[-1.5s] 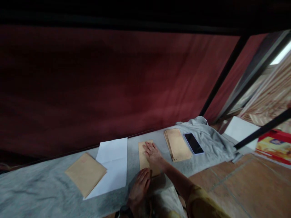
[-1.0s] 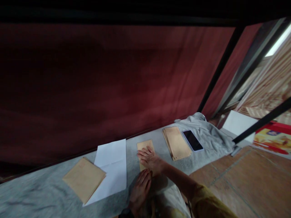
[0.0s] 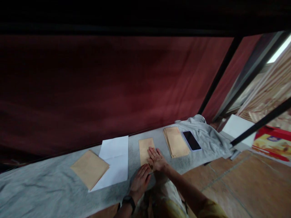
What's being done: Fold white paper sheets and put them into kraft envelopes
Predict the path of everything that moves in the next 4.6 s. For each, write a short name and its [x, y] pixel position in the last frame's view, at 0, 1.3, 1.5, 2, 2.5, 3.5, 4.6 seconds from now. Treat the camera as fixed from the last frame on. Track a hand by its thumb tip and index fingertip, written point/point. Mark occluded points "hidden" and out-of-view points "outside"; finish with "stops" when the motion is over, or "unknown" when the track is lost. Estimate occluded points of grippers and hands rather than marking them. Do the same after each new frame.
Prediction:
left hand: [148, 176]/[152, 168] [155, 149]/[155, 143] [155, 155]/[156, 148] [153, 170]/[153, 160] [149, 179]/[152, 171] [149, 184]/[148, 171] unknown
right hand: [149, 160]/[148, 151] [155, 175]/[151, 166] [156, 175]/[151, 167] [156, 174]/[154, 173] [157, 174]/[155, 173] [155, 182]/[154, 170] [155, 181]/[154, 169]

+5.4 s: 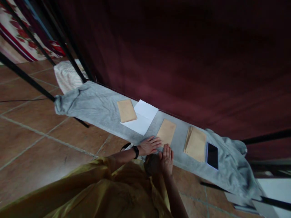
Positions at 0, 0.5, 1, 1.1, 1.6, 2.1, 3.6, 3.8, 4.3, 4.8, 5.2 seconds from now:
left hand: [157, 151]/[163, 147] [157, 149]/[158, 142] [162, 141]/[165, 138] [167, 142]/[170, 138] [163, 145]/[161, 137] [155, 141]/[158, 136] [159, 155]/[166, 148] [157, 156]/[164, 149] [157, 158]/[165, 151] [158, 156]/[163, 149] [168, 146]/[170, 140]
right hand: [161, 154]/[165, 146] [161, 155]/[166, 148] [165, 150]/[167, 145] [169, 147]/[167, 144] [164, 146]/[160, 148] [163, 153]/[167, 145] [166, 154]/[164, 146] [165, 149]/[162, 142] [163, 134]/[163, 128] [165, 146]/[165, 139] [163, 158]/[163, 150]

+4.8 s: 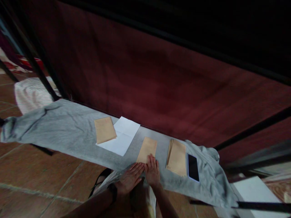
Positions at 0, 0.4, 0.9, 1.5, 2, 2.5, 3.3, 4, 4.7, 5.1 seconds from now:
left hand: [140, 180]/[145, 170] [150, 166]/[152, 158] [152, 158]/[155, 150] [136, 185]/[143, 172] [134, 186]/[143, 171] [132, 185]/[138, 169] [149, 175]/[152, 166] [153, 155]/[156, 149] [143, 164]/[147, 156] [137, 169]/[141, 163]
right hand: [147, 166]/[148, 158] [145, 182]/[146, 171] [148, 184]/[146, 171] [148, 187]/[147, 174] [137, 185]/[139, 172] [145, 188]/[148, 174] [145, 187]/[147, 174] [143, 187]/[146, 171] [143, 185]/[146, 171] [145, 185]/[146, 171]

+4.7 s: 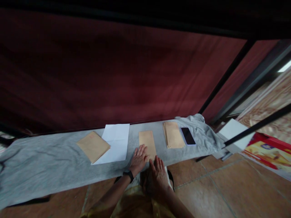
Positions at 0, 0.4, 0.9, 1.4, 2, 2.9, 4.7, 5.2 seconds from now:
left hand: [146, 156]/[147, 148] [142, 163]/[144, 157] [138, 164]/[145, 158] [141, 162]/[145, 160] [152, 157]/[150, 154] [141, 159]/[143, 156] [146, 202]/[145, 209] [146, 169]/[148, 161]
right hand: [153, 173]/[151, 161] [155, 171]/[151, 161] [154, 169]/[151, 159] [154, 161]/[150, 156] [154, 157]/[148, 160] [148, 170]/[145, 160] [150, 169]/[144, 160] [152, 170]/[146, 161]

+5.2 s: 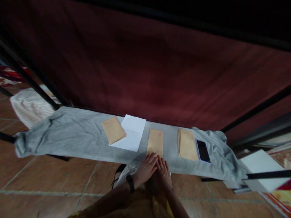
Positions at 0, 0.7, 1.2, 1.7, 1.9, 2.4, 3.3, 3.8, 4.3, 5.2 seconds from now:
left hand: [155, 167]/[158, 161] [148, 168]/[155, 159] [141, 170]/[151, 159] [145, 167]/[152, 158] [151, 167]/[155, 158] [155, 160]/[158, 151] [156, 153]/[157, 146] [154, 165]/[157, 155] [153, 169]/[157, 160] [153, 167]/[156, 158]
right hand: [159, 170]/[156, 159] [162, 172]/[158, 159] [162, 172]/[158, 160] [162, 171]/[158, 160] [160, 168]/[158, 159] [159, 163]/[159, 154] [158, 165]/[159, 155] [157, 162]/[155, 153] [156, 151]/[155, 145] [156, 160]/[156, 152]

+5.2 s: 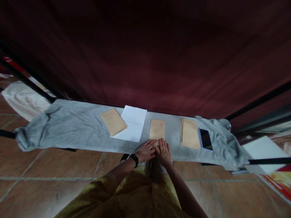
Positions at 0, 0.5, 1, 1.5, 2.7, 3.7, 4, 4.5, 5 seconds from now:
left hand: [155, 156]/[158, 148] [156, 155]/[157, 146] [156, 151]/[155, 143] [161, 141]/[160, 133] [162, 130]/[161, 126] [159, 139]/[158, 131] [154, 140]/[154, 131] [154, 146]/[156, 138] [154, 146]/[156, 138]
right hand: [158, 150]/[158, 141] [158, 155]/[162, 146] [157, 157]/[158, 148] [157, 157]/[157, 148] [155, 157]/[157, 147] [157, 157]/[157, 147] [158, 158]/[157, 147] [158, 150]/[158, 143] [156, 137]/[158, 131]

